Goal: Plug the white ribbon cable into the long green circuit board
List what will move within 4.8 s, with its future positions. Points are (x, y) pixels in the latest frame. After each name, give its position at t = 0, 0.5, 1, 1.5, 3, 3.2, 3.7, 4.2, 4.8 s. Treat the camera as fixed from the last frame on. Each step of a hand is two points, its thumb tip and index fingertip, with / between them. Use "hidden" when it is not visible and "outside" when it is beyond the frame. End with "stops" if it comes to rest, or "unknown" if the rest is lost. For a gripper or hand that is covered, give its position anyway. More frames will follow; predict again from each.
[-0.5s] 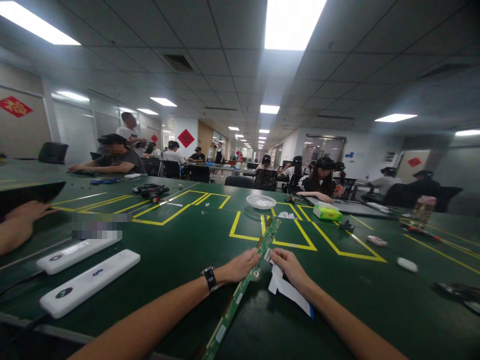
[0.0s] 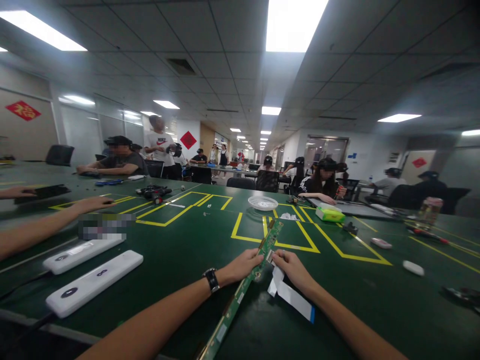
long green circuit board: (243, 288) (247, 284) (253, 283) (254, 282) (238, 287) stops
right hand: (272, 254)/(274, 265) (278, 251)/(279, 261) (279, 261)/(280, 260) (281, 258)/(281, 261) (273, 264)/(271, 265) (273, 265)/(273, 262) (272, 265)/(273, 263) (267, 264)/(269, 265) (268, 258)/(270, 265)

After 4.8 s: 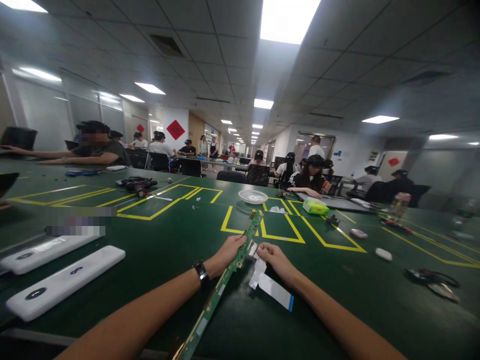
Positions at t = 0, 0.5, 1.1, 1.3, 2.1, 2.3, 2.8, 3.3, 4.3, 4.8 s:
long green circuit board: (227, 275) (227, 278) (229, 279) (229, 279) (233, 282) (235, 282) (233, 281) (236, 275) (238, 274) (236, 278)
white ribbon cable with blue end: (269, 284) (266, 284) (267, 284) (268, 284) (272, 280) (273, 280) (272, 287) (276, 276) (274, 269) (272, 272)
left hand: (251, 237)/(253, 245) (250, 237)/(254, 245) (250, 236)/(253, 243) (250, 236)/(254, 244) (254, 243)/(258, 248) (255, 243)/(257, 249) (256, 244)/(258, 250) (245, 234)/(245, 230) (248, 244)/(251, 240) (249, 248)/(253, 244)
right hand: (258, 250)/(260, 256) (257, 248)/(258, 253) (258, 249)/(259, 254) (258, 248)/(259, 253) (259, 249)/(260, 253) (259, 250)/(261, 253) (258, 250)/(258, 256) (264, 245)/(264, 251) (267, 251)/(266, 252) (266, 253)/(263, 253)

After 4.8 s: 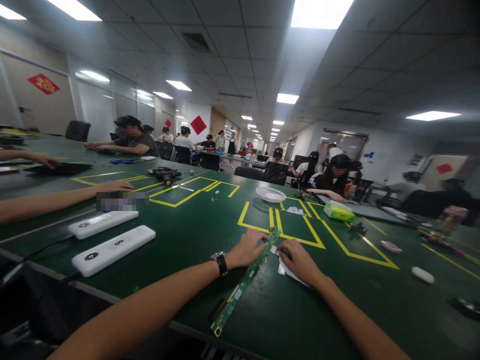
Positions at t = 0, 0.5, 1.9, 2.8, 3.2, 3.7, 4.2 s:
long green circuit board: (251, 272) (250, 272) (248, 259) (249, 261) (249, 262) (257, 264) (257, 265)
left hand: (266, 244)/(270, 242) (267, 250)/(270, 243) (268, 244)/(270, 227) (271, 247)/(273, 230) (272, 252)/(276, 234) (266, 246)/(270, 232) (262, 240)/(269, 235)
right hand: (282, 252)/(278, 252) (282, 251)/(279, 252) (279, 245)/(280, 251) (283, 242)/(282, 245) (283, 242)/(284, 248) (287, 243)/(285, 246) (285, 250)/(282, 250)

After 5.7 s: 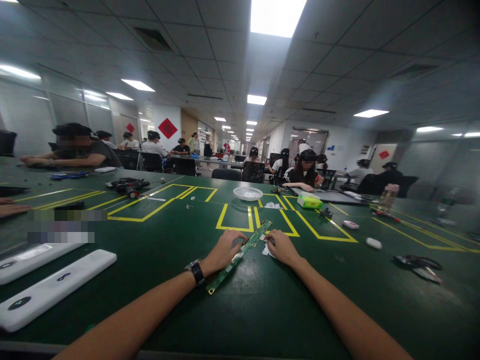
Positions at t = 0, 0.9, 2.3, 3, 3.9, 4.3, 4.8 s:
long green circuit board: (241, 254) (232, 271) (221, 270) (222, 273) (229, 265) (235, 262) (253, 239)
white ribbon cable with blue end: (267, 251) (264, 258) (261, 276) (259, 279) (270, 265) (269, 263) (281, 251)
left hand: (241, 243)/(248, 241) (246, 251)/(247, 246) (241, 235)/(243, 234) (244, 236)/(248, 236) (240, 230)/(244, 231) (237, 236)/(240, 231) (238, 237)/(241, 232)
right hand: (269, 243)/(264, 242) (265, 248)/(259, 245) (252, 246)/(255, 252) (252, 246)/(255, 252) (259, 238)/(259, 246) (264, 246)/(264, 247) (280, 236)/(282, 238)

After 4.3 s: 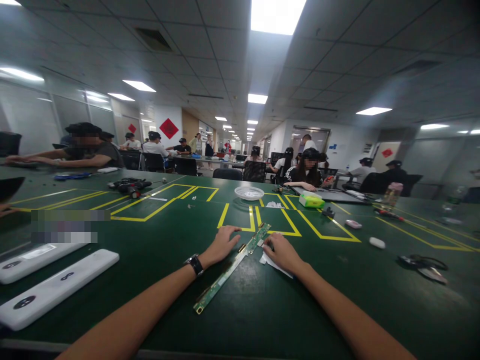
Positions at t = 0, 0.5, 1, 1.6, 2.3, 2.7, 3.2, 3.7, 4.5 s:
long green circuit board: (237, 261) (255, 238) (259, 236) (259, 237) (258, 237) (258, 236) (258, 236) (258, 238) (235, 264)
white ribbon cable with blue end: (271, 262) (283, 250) (284, 250) (284, 250) (284, 250) (283, 249) (282, 250) (283, 252) (262, 263)
left hand: (239, 235)/(241, 230) (239, 236)/(243, 231) (240, 239)/(243, 234) (242, 243)/(246, 238) (242, 244)/(247, 239) (243, 245)/(247, 240) (243, 247)/(248, 241) (244, 250)/(248, 247) (247, 243)/(247, 233)
right hand: (265, 245)/(266, 246) (281, 235)/(283, 237) (283, 236)/(284, 236) (283, 236)/(283, 236) (281, 236)/(281, 236) (280, 236)/(280, 236) (281, 236)/(281, 235) (282, 236)/(281, 237) (257, 252)/(251, 248)

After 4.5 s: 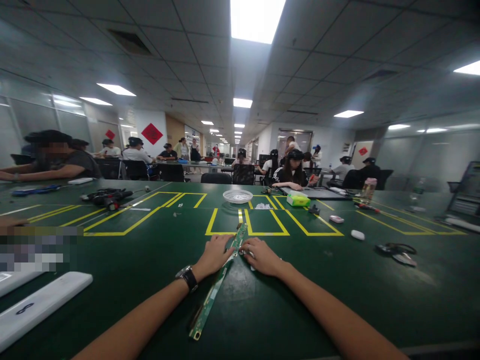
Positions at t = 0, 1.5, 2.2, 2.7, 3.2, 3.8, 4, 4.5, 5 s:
long green circuit board: (224, 270) (215, 276) (212, 278) (217, 279) (217, 280) (218, 281) (220, 279) (227, 255) (246, 239)
white ribbon cable with blue end: (251, 266) (255, 276) (255, 278) (252, 284) (256, 279) (258, 281) (258, 282) (265, 263) (273, 254)
left hand: (235, 248)/(236, 237) (231, 253)/(238, 236) (234, 245)/(237, 234) (233, 239)/(236, 231) (235, 242)/(239, 233) (238, 244)/(241, 236) (237, 241)/(241, 235) (222, 231)/(228, 231) (225, 233)/(229, 229)
right hand: (246, 256)/(239, 252) (244, 259)/(243, 252) (243, 245)/(245, 254) (240, 248)/(245, 260) (240, 250)/(243, 260) (241, 252)/(244, 262) (243, 252)/(243, 262) (255, 234)/(255, 246) (270, 237)/(274, 241)

